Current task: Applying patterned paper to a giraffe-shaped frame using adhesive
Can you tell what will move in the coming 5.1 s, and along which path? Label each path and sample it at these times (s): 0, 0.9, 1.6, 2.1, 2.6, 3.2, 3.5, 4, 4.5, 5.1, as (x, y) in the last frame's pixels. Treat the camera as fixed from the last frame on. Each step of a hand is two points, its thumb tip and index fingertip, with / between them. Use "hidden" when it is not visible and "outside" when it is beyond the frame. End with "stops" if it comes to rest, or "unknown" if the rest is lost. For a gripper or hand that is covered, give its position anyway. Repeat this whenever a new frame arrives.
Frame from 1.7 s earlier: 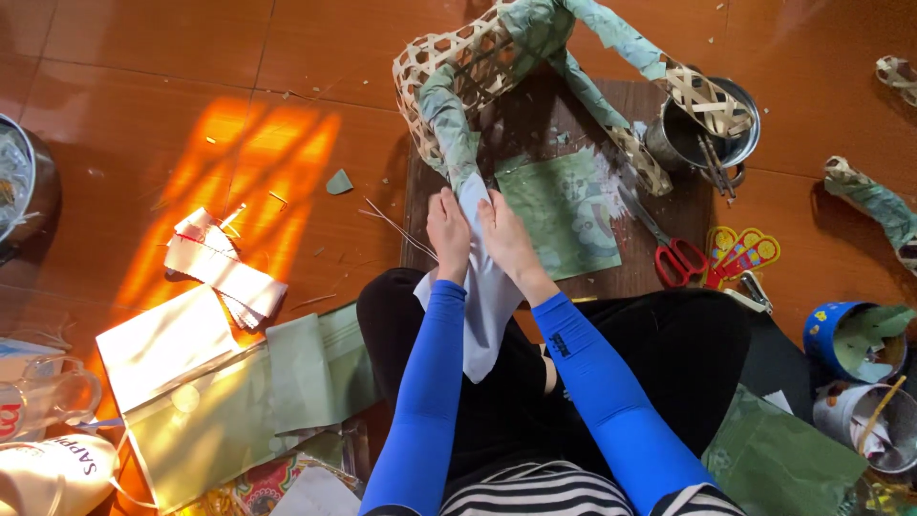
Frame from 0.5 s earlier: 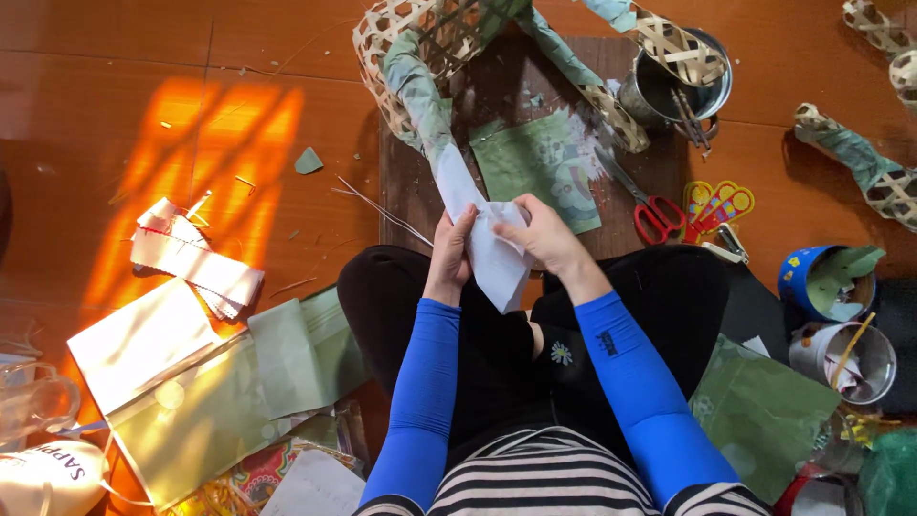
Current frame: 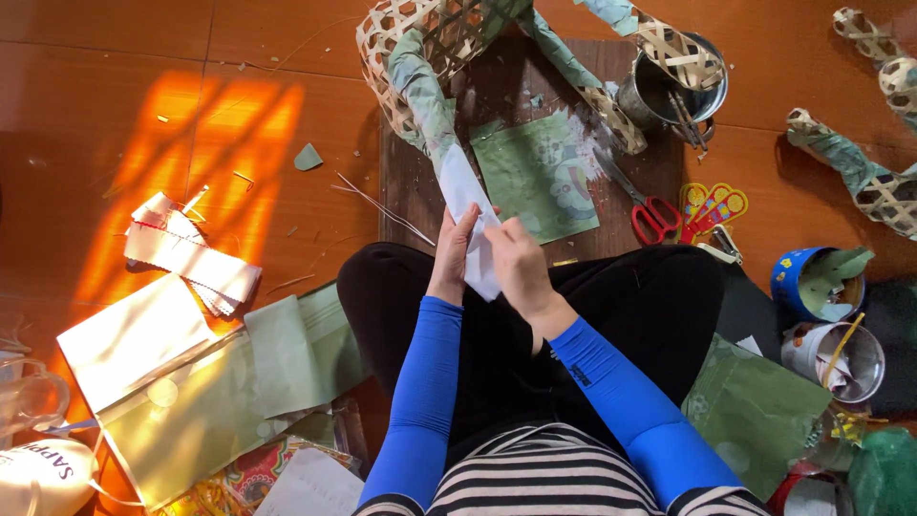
woven bamboo giraffe frame: (461, 29) (449, 46) (444, 39) (443, 49) (446, 49) (449, 42) (444, 37) (447, 43) stops
white paper sheet: (473, 222) (476, 233) (467, 224) (467, 233) (464, 225) (457, 206) (457, 203) (458, 207) (455, 201) (457, 198)
left hand: (473, 202)/(469, 197) (488, 207)/(466, 196) (484, 210)/(462, 198) (482, 210)/(458, 196) (481, 211)/(456, 195) (481, 210)/(456, 195) (479, 210)/(456, 195) (471, 196)/(455, 187) (450, 190)/(456, 188) (437, 196)/(439, 192)
right hand: (488, 238)/(480, 231) (503, 287)/(512, 269) (474, 268)/(462, 264) (474, 276)/(466, 269) (490, 287)/(478, 283) (469, 257)/(477, 247) (479, 270)/(467, 249) (474, 265)/(465, 246) (464, 208)/(485, 220) (457, 179)/(457, 164)

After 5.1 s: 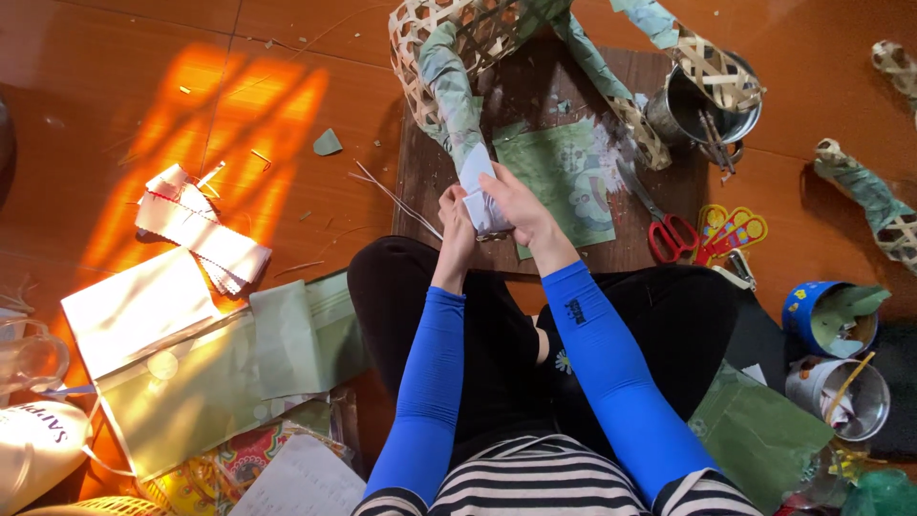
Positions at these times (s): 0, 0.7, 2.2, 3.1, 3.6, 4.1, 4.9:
woven bamboo giraffe frame: (490, 29) (488, 30) (487, 25) (500, 24) (501, 25) (494, 30) (454, 65)
white paper sheet: (479, 191) (479, 174) (488, 181) (505, 180) (504, 174) (504, 168) (498, 156)
left hand: (458, 187)/(460, 183) (467, 180)/(475, 185) (465, 173)/(494, 187) (476, 170)/(499, 188) (463, 170)/(489, 185) (454, 164)/(499, 177) (439, 166)/(493, 180)
right hand: (481, 171)/(481, 156) (478, 178)/(474, 163) (520, 162)/(522, 129) (482, 232)/(512, 181) (495, 228)/(505, 183) (499, 190)/(499, 189) (515, 274)/(525, 234)

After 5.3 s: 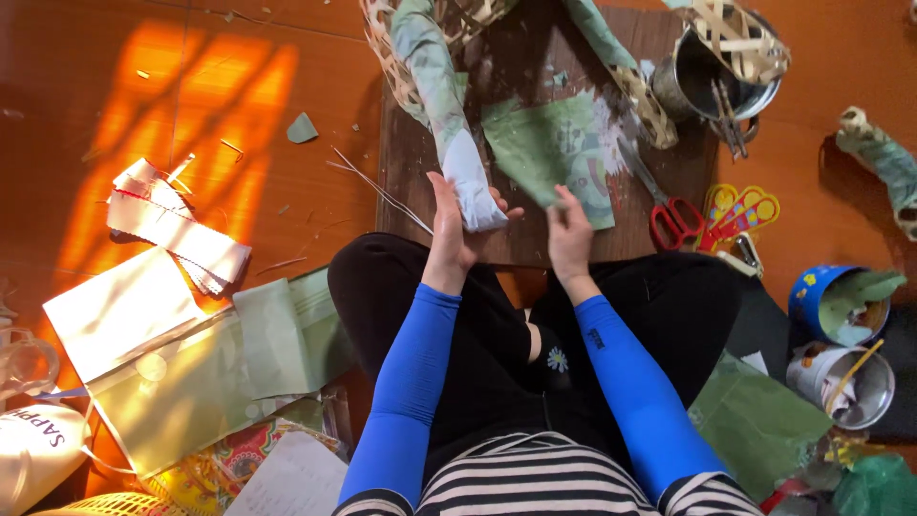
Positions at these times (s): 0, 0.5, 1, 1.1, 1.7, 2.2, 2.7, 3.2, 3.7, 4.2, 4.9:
woven bamboo giraffe frame: (456, 17) (460, 9) outside outside outside (467, 4) (467, 4) outside outside outside outside
white paper sheet: (470, 183) (452, 199) (458, 201) (459, 201) (466, 204) (433, 223) (433, 223) hidden hidden hidden hidden
square green patterned paper: (552, 155) (599, 227) (513, 227) (503, 201) (432, 325) (523, 394) (498, 292) (481, 215) (508, 170) (482, 222) (488, 206)
left hand: (421, 169)/(479, 179) (424, 179)/(488, 193) (464, 183)/(505, 182) (465, 183)/(506, 179) (475, 170)/(503, 188) (417, 228)/(441, 207) (472, 255)/(482, 249) (457, 144)/(433, 141) (458, 139)/(456, 173) (457, 137)/(457, 173) (480, 179)/(458, 158)
right hand: (549, 210)/(552, 197) (602, 265)/(576, 259) (475, 111)/(467, 119) (464, 84)/(463, 90) (482, 329)/(454, 332) (510, 372)/(491, 381) (493, 164)/(488, 159) (479, 107)/(482, 73) (440, 178)/(460, 129) (444, 181)/(484, 120) (480, 144)/(477, 152)

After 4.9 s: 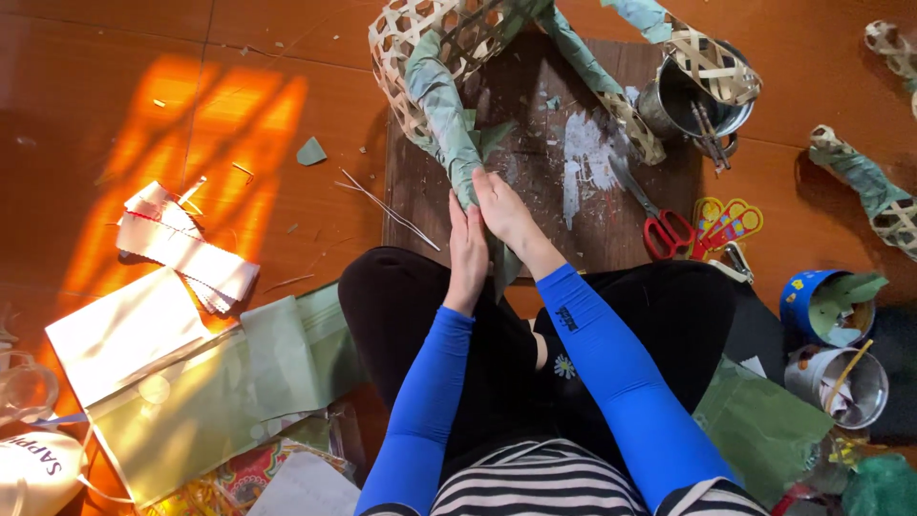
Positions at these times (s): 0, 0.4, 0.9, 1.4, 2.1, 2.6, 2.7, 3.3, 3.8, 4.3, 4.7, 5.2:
woven bamboo giraffe frame: (470, 32) (464, 36) (469, 39) (468, 31) (470, 30) (467, 21) (467, 17) (453, 14) (492, 2) outside (465, 6) (469, 6)
square green patterned paper: (484, 229) (486, 218) (497, 238) (493, 231) (488, 210) (484, 208) (483, 206) (472, 204) (459, 161) (464, 152) (474, 195) (482, 196)
left hand: (473, 202)/(451, 183) (483, 204)/(473, 190) (481, 202)/(474, 193) (473, 194)/(462, 179) (474, 189)/(476, 190) (470, 188)/(479, 190) (472, 187)/(481, 190) (460, 189)/(467, 189) (450, 177)/(470, 184) (435, 175)/(466, 171) (437, 169)/(469, 170) (450, 169)/(486, 179)
right hand: (472, 169)/(468, 176) (499, 157)/(489, 174) (498, 268)/(500, 243) (471, 286)/(523, 232) (541, 208)/(519, 220) (499, 177)/(489, 181) (483, 171)/(477, 154) (505, 152)/(493, 140) (470, 235)/(453, 197) (482, 230)/(450, 203) (545, 196)/(541, 142) (524, 183)/(513, 140)

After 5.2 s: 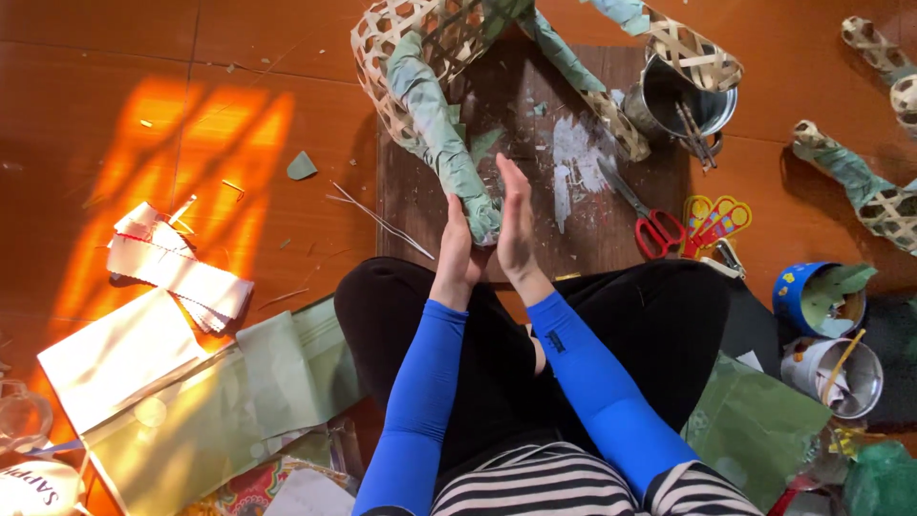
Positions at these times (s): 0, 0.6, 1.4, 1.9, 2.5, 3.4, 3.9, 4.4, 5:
woven bamboo giraffe frame: (454, 34) (450, 55) (438, 40) (432, 52) (420, 45) outside outside stops
square green patterned paper: (477, 209) (433, 175) (455, 214) (442, 211) (440, 196) (360, 118) (354, 99) stops
long green patterned paper: (284, 370) (284, 370) (284, 370) (284, 370) (284, 370) (284, 370) (284, 370) (234, 415) (272, 372)
left hand: (445, 185)/(480, 193) (451, 174)/(480, 180) (389, 206)/(399, 192) (401, 200)/(439, 189) (426, 219)/(455, 188) (314, 86)/(342, 95) (324, 341)/(323, 340) (275, 365)/(284, 364) (296, 347)/(238, 356)
right hand: (514, 194)/(502, 154) (431, 232)/(429, 191) (582, 271)/(581, 250) (437, 246)/(452, 202) (442, 232)/(453, 197) (558, 280)/(563, 256) (540, 262)/(547, 268) (540, 266)/(540, 263) (540, 276)/(539, 267)

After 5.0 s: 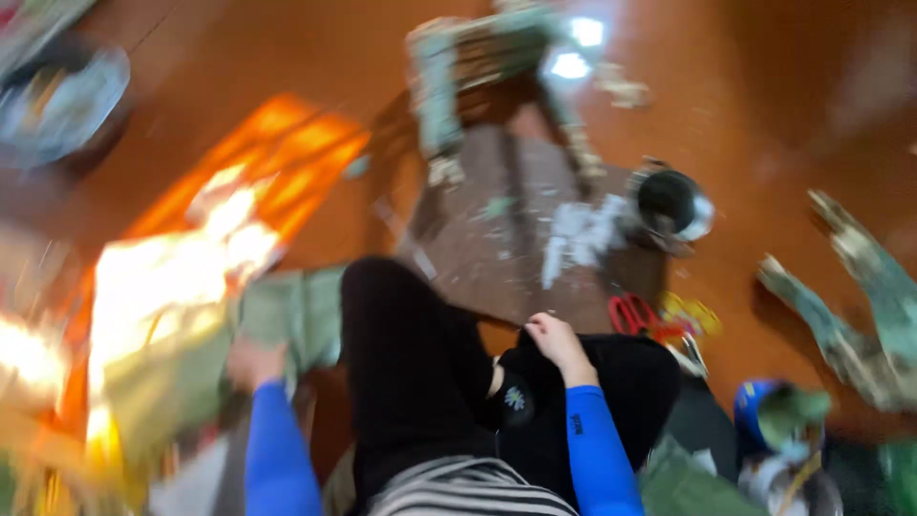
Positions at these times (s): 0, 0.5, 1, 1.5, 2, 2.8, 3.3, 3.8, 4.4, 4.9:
long green patterned paper: (279, 322) (267, 319) (253, 315) (410, 258) (478, 263) (492, 256) (503, 255) (498, 254) (508, 249) (511, 256)
wooden glue sticks: (652, 229) (652, 229) (652, 229) (652, 229) (652, 229) (648, 203) (629, 203) (626, 214) (553, 263) (600, 294)
right hand: (529, 326)/(530, 320) (515, 323)/(516, 322) (505, 317)/(506, 316) (506, 300)/(503, 280) (549, 289)/(547, 279) (653, 229)/(658, 222) (632, 249)/(629, 252) (620, 244)/(609, 241) (543, 301)/(533, 302) (580, 316)/(569, 314)

